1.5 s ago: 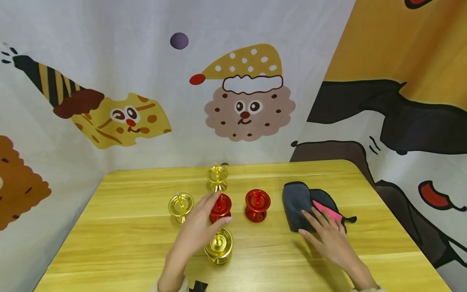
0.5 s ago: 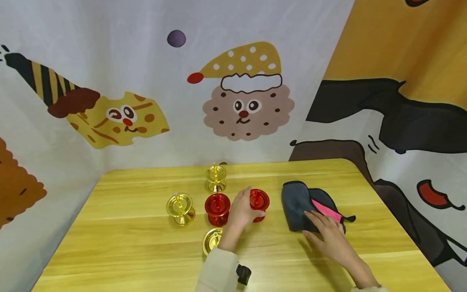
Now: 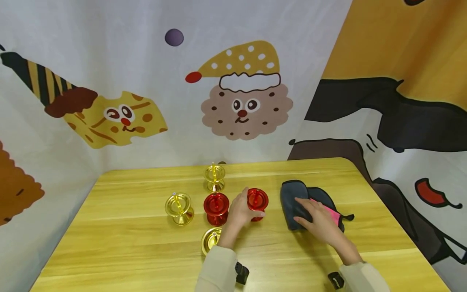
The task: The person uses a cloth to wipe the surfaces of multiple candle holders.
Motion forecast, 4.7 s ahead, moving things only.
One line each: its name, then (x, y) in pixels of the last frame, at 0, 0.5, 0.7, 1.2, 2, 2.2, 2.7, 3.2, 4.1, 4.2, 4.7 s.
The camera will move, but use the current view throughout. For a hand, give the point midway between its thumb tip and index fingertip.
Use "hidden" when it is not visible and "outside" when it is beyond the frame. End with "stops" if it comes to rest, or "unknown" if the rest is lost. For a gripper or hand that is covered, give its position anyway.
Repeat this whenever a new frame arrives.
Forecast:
dark gray and pink cloth: (306, 204) (307, 206) (307, 206) (306, 205) (286, 206) (281, 208) (279, 209) (279, 210) (287, 210) (287, 209) (279, 212)
left hand: (257, 200) (257, 200) (257, 202) (259, 203) (268, 203) stops
right hand: (298, 210) (289, 216) (291, 217) (295, 214) (285, 194) (278, 198) (274, 205) (272, 207) (285, 200) (288, 197) (275, 207)

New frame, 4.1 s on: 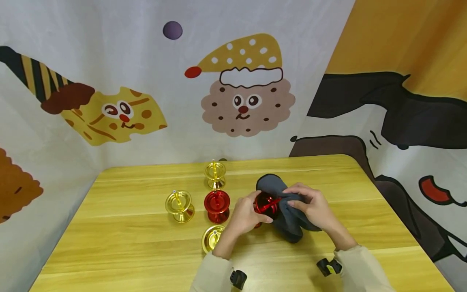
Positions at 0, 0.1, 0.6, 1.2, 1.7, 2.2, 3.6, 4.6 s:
dark gray and pink cloth: (289, 208) (289, 208) (281, 210) (282, 214) (289, 209) (281, 211) (278, 222) (283, 221)
right hand: (287, 198) (290, 195) (276, 205) (277, 208) (290, 195) (277, 208) (277, 207) (280, 206)

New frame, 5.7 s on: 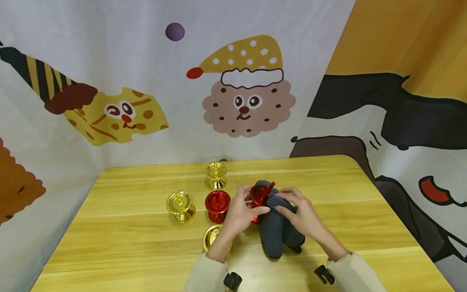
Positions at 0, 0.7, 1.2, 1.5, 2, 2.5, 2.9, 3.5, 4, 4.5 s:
red candle holder: (258, 200) (263, 205) (257, 196) (264, 198) (269, 198) stops
dark gray and pink cloth: (277, 221) (281, 220) (286, 213) (284, 220) stops
left hand: (262, 197) (266, 201) (256, 188) (264, 191) (271, 201) (272, 202) stops
right hand: (277, 203) (280, 205) (290, 199) (282, 205) (285, 200) (285, 200) (286, 199) (286, 201) stops

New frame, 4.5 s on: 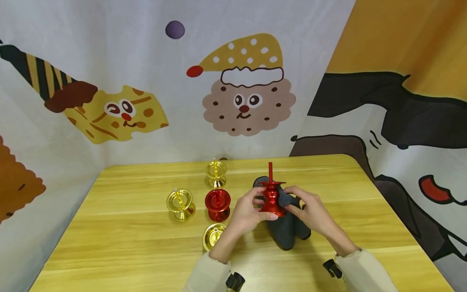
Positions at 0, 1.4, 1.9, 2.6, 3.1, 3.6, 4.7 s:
dark gray and pink cloth: (285, 216) (283, 210) (283, 216) (283, 217) (284, 213) (285, 217) (301, 209)
left hand: (274, 202) (272, 201) (273, 198) (273, 203) (270, 205) (268, 196) (262, 195)
right hand: (286, 201) (283, 201) (286, 198) (286, 201) (284, 204) (287, 205) (313, 196)

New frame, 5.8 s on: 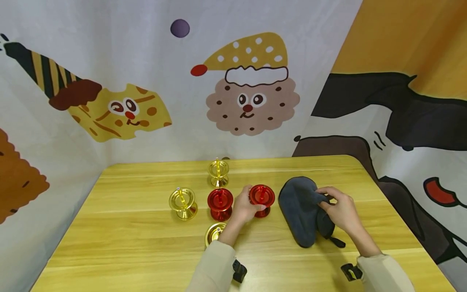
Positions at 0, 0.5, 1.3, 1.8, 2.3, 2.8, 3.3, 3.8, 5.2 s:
gold candle holder: (214, 235) (214, 235) (214, 235) (220, 240) (223, 238) (239, 221) (262, 216) (257, 215) (261, 222)
dark gray and pink cloth: (305, 211) (305, 211) (305, 211) (306, 212) (306, 211) (304, 212) (285, 224) (277, 221) (280, 219)
left hand: (259, 197) (254, 186) (216, 210) (216, 236) (220, 236) (241, 217) (266, 213) (263, 212) (269, 220)
right hand: (320, 198) (319, 197) (320, 199) (320, 199) (320, 200) (316, 199) (288, 215) (279, 214) (274, 221)

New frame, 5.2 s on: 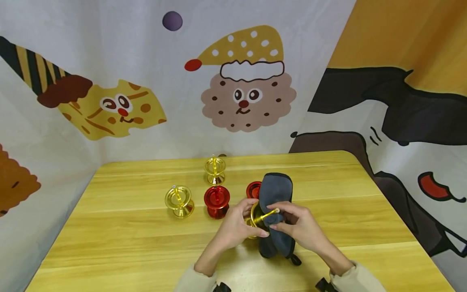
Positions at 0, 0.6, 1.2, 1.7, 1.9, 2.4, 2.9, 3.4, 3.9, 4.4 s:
dark gray and pink cloth: (277, 216) (279, 219) (277, 217) (278, 218) (282, 218) (275, 219) (273, 221) (276, 221) (271, 225) (275, 222)
right hand: (271, 218) (280, 214) (276, 217) (279, 220) (286, 211) (273, 219) (275, 223) stops

